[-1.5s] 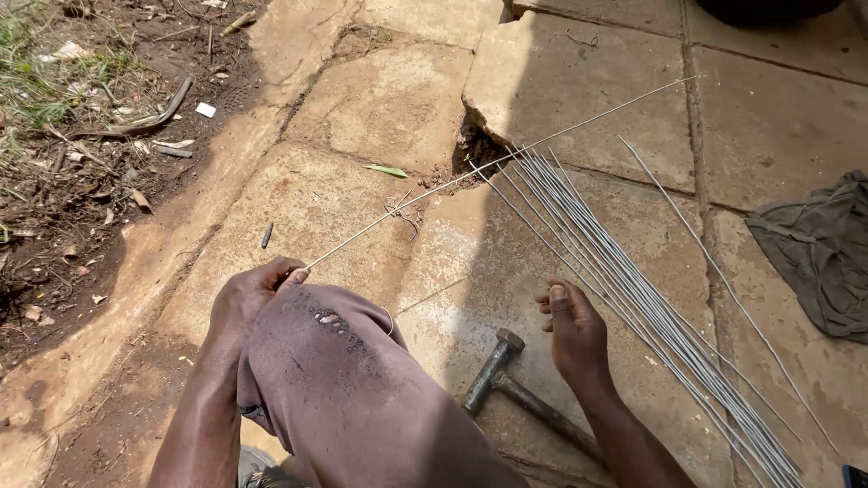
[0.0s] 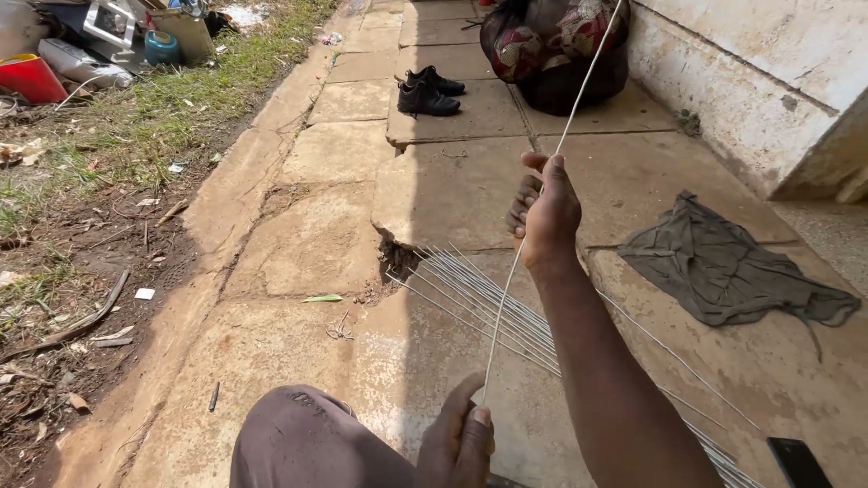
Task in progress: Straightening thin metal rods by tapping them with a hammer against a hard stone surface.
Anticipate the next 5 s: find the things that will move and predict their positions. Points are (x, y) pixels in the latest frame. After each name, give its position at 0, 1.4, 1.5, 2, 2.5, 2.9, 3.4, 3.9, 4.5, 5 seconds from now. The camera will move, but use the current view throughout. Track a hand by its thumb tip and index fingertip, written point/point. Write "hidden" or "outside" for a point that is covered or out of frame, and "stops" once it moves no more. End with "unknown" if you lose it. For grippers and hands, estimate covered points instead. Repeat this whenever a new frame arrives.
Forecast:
thin metal rod: (540, 197) (523, 218) (526, 225) (529, 242) (558, 249) (589, 251) (618, 267) (358, 272) (346, 325) (322, 323)
left hand: (481, 415)/(483, 378) (475, 412)/(473, 363) (481, 415)/(481, 368) (497, 424)/(496, 376) (528, 412)/(532, 368) (568, 431)/(573, 396) (575, 475)/(576, 449) (282, 256)/(329, 244) (256, 279)/(299, 292) (271, 267)/(318, 281)
right hand: (562, 157)/(530, 159) (511, 210)/(483, 218) (513, 212)/(497, 232) (523, 220)/(520, 249) (561, 217)/(562, 242) (606, 191)/(595, 181) (648, 188)/(634, 178) (461, 372)/(434, 338) (440, 415)/(414, 381) (439, 423)/(410, 386)

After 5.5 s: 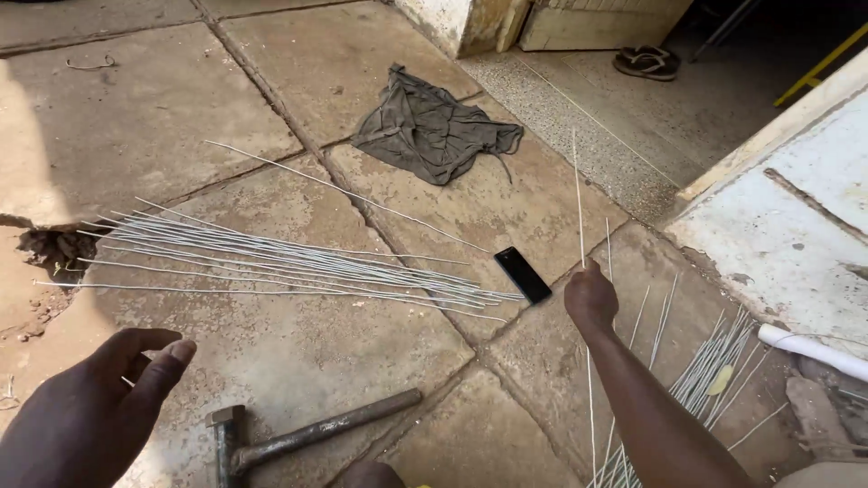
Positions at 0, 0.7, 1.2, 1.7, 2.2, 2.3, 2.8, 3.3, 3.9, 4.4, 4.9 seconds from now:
thin metal rod: (586, 305) (627, 305) stops
thin metal rod: (258, 291) (258, 291) (258, 291) (258, 291) (258, 291) (258, 291) (258, 291) (258, 291) (258, 291) (281, 365) (268, 378)
metal hammer with bolt head: (292, 439) (292, 439) (292, 439) (292, 439) (292, 439) (292, 439) (292, 439) (292, 439) outside outside outside
left hand: (179, 354)/(161, 360) (236, 373)/(211, 379) (256, 287)/(240, 287) (272, 249)/(268, 253) (233, 339)/(230, 328) (229, 391)/(227, 368) outside outside (313, 447)/(310, 417) (290, 357)/(283, 357) (253, 395)/(268, 380)
right hand: (581, 279)/(586, 270) (439, 367)/(440, 348) (439, 347)/(441, 322) (426, 337)/(426, 313) (442, 355)/(441, 333) (454, 366)/(454, 345) (533, 362)/(534, 341) (509, 283)/(503, 264) outside/(392, 484) outside outside

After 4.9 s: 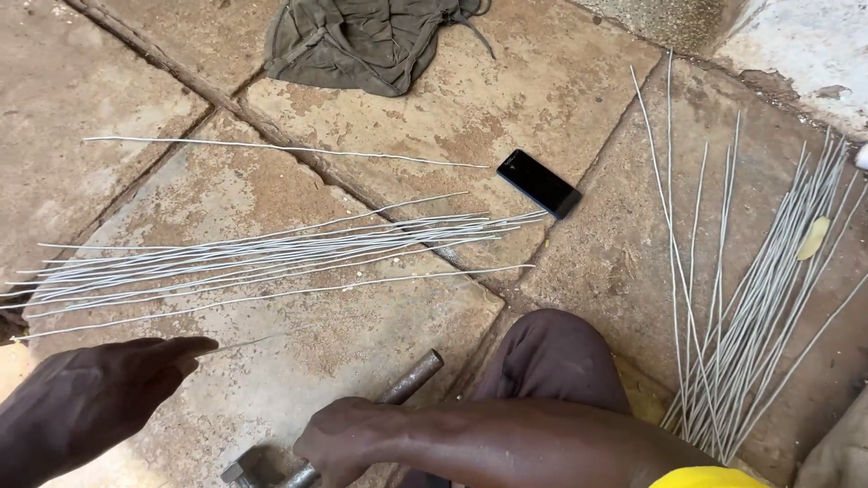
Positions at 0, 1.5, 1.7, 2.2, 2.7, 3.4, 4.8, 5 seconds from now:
thin metal rod: (170, 358) (103, 419) (105, 420) outside outside outside outside outside
metal hammer with bolt head: (332, 447) (315, 459) (326, 438) (377, 301) (349, 317) (341, 329) (335, 329) (334, 318)
left hand: (176, 373)/(201, 350) (93, 431)/(88, 443) (93, 424)/(88, 451) outside/(116, 484) outside outside outside outside
right hand: (335, 483)/(335, 471) outside/(308, 479) (313, 487)/(330, 460) (363, 368)/(355, 337) (330, 368)/(363, 377) (309, 377)/(343, 378) (297, 382)/(345, 380) (298, 375)/(341, 377)

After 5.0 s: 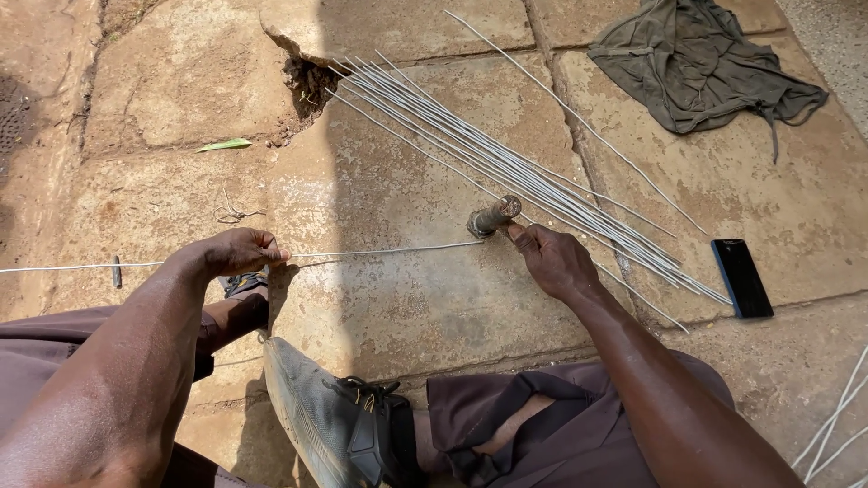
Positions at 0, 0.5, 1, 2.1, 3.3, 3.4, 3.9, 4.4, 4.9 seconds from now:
metal hammer with bolt head: (510, 229) (495, 239) (497, 234) (486, 238) (501, 234) (494, 242) (480, 243) (478, 241) (523, 225)
left hand: (283, 257)/(275, 266) (300, 260)/(287, 268) (301, 258)/(286, 264) (294, 273)/(278, 273) (291, 274)/(274, 274) (292, 274)/(276, 273) stops
right hand: (516, 227)/(522, 257) (503, 232)/(514, 263) (505, 228)/(511, 263) (492, 237)/(504, 268) (510, 230)/(514, 262) (501, 238)/(512, 268) (487, 239)/(502, 271) (483, 242)/(496, 272) (534, 222)/(533, 256)

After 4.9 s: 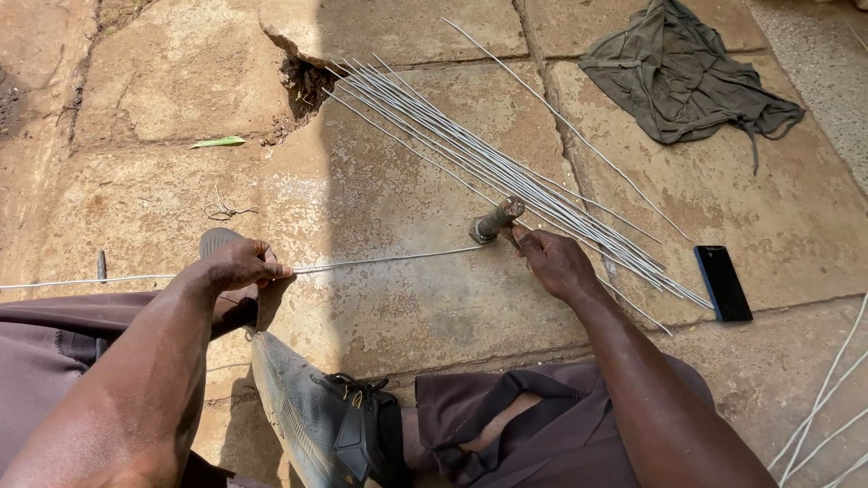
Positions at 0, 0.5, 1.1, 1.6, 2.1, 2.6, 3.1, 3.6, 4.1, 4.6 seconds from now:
thin metal rod: (237, 274) (237, 275) (243, 274) (241, 272) (239, 270) (242, 258) (259, 260) (249, 268) stops
metal hammer with bolt head: (511, 230) (502, 237) (495, 235) (470, 239) (467, 246) (468, 240) (475, 231) (488, 228) (481, 228) (502, 218)
left hand: (290, 276)/(273, 276) (289, 271)/(271, 275) (295, 272)/(277, 276) (302, 270)/(285, 275) (307, 268)/(289, 273) (310, 257)/(300, 263) (332, 259)/(326, 264) stops
right hand: (522, 227)/(521, 261) (515, 229)/(517, 260) (502, 233)/(506, 262) (478, 237)/(488, 266) (477, 240)/(489, 270) (475, 238)/(490, 268) (484, 227)/(490, 260) (496, 226)/(502, 258) (489, 226)/(495, 257) (516, 214)/(514, 251)

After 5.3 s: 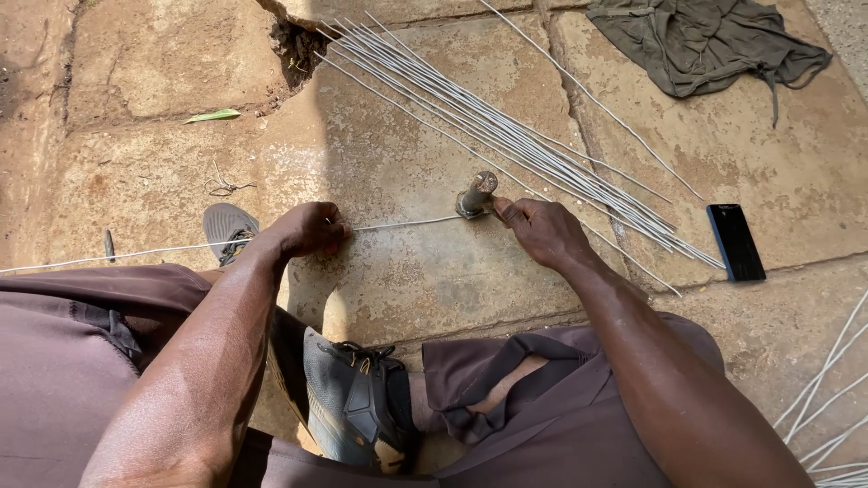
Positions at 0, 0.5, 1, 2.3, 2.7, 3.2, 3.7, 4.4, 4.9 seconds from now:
metal hammer with bolt head: (491, 203) (486, 202) (482, 202) (496, 195) (475, 207) (487, 200) (487, 193) (479, 193) (467, 204)
left hand: (342, 233)/(340, 238) (310, 227)/(297, 237) (305, 242)/(292, 250) (304, 233)/(293, 249) (302, 236)/(296, 248) (305, 240)/(298, 250) stops
right hand: (503, 197)/(509, 229) (494, 199)/(502, 230) (485, 201)/(498, 231) (505, 192)/(509, 230) (481, 203)/(497, 234) (498, 194)/(505, 230) (499, 190)/(507, 225) (487, 192)/(496, 224) (478, 200)/(488, 231)

